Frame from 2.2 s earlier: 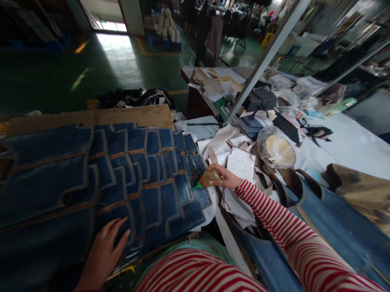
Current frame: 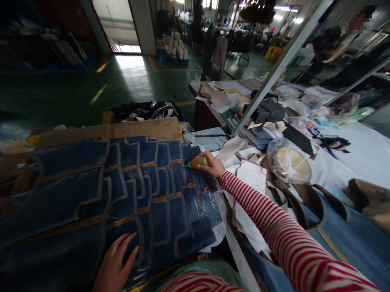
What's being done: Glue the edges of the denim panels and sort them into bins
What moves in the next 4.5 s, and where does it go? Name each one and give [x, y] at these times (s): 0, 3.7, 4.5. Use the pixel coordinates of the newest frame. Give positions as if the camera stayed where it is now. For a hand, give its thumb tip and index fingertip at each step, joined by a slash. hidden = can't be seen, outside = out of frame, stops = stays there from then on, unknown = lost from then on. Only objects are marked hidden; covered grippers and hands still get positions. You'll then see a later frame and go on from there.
amber glue bottle with green nozzle: [198, 162] [196, 152] [198, 169]
right hand: [198, 166]/[199, 155] [195, 152]/[197, 146] [198, 170]/[196, 161]

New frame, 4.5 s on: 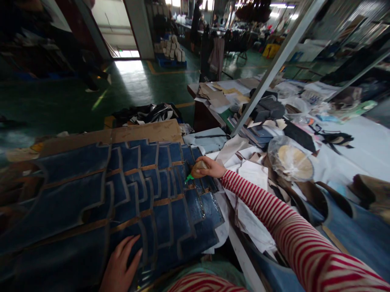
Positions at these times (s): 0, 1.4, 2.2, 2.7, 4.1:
amber glue bottle with green nozzle: [199, 170] [193, 172] [196, 180] [199, 191] [210, 229]
left hand: [139, 251]/[139, 238] [138, 251]/[139, 238] [140, 252]/[139, 238] [140, 253]/[140, 238] [137, 263]/[140, 244]
right hand: [198, 172]/[196, 162] [192, 172]/[190, 163] [196, 181]/[193, 171] [199, 193]/[195, 182] [212, 239]/[209, 217]

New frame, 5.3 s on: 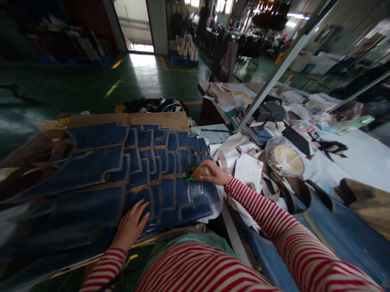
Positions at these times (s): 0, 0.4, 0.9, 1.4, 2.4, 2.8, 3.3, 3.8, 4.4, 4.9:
amber glue bottle with green nozzle: [201, 174] [199, 168] [194, 152] [196, 157] [192, 159] [192, 155] [190, 152] [189, 147] [189, 137] [188, 130]
right hand: [201, 178]/[200, 166] [199, 173]/[198, 161] [193, 156]/[193, 147] [195, 158]/[196, 149] [192, 161]/[191, 152] [191, 160]/[190, 150] [190, 157]/[189, 147] [190, 151]/[189, 142] [188, 141]/[189, 132] [186, 130]/[189, 124]

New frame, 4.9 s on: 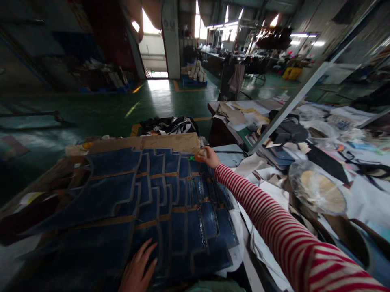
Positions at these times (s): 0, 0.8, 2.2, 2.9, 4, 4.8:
amber glue bottle with green nozzle: [200, 156] [200, 155] [202, 174] [205, 192] [200, 187] [201, 194]
right hand: [199, 157]/[202, 149] [198, 154]/[201, 149] [202, 177]/[203, 167] [205, 194]/[205, 184] [199, 187]/[200, 177] [200, 195]/[200, 185]

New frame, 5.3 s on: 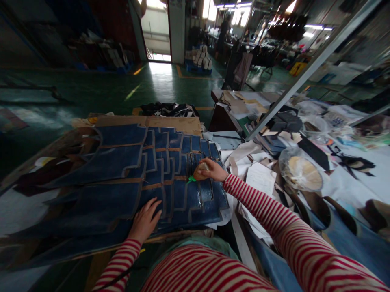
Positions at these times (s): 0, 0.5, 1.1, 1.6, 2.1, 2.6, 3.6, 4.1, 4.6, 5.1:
amber glue bottle with green nozzle: [200, 172] [202, 182] [202, 199] [200, 202] [198, 197] [198, 175] [198, 154] [193, 166] [192, 158] [192, 153]
left hand: [159, 211]/[161, 202] [160, 211]/[162, 203] [156, 217]/[158, 209] stops
right hand: [199, 171]/[199, 163] [202, 185]/[201, 174] [202, 203]/[201, 189] [200, 206]/[199, 192] [198, 201]/[197, 187] [197, 181]/[197, 169] [197, 158]/[199, 149] [193, 169]/[194, 159] [190, 163]/[191, 153] [191, 158]/[190, 148]

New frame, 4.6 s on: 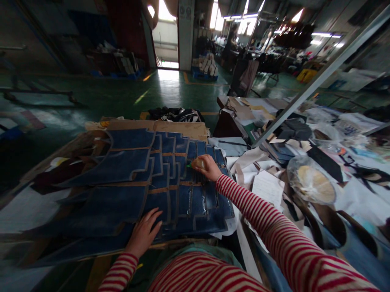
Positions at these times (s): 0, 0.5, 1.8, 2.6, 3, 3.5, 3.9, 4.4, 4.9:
amber glue bottle with green nozzle: [198, 164] [199, 159] [198, 150] [200, 141] [200, 136] [199, 135] [198, 140] [196, 143] [196, 148]
right hand: [196, 169]/[197, 159] [198, 164]/[197, 154] [198, 155]/[198, 145] [198, 142]/[201, 135] [198, 136]/[201, 130] [197, 134]/[201, 130] [196, 136]/[199, 134] [194, 139]/[197, 137] [195, 149]/[196, 141]

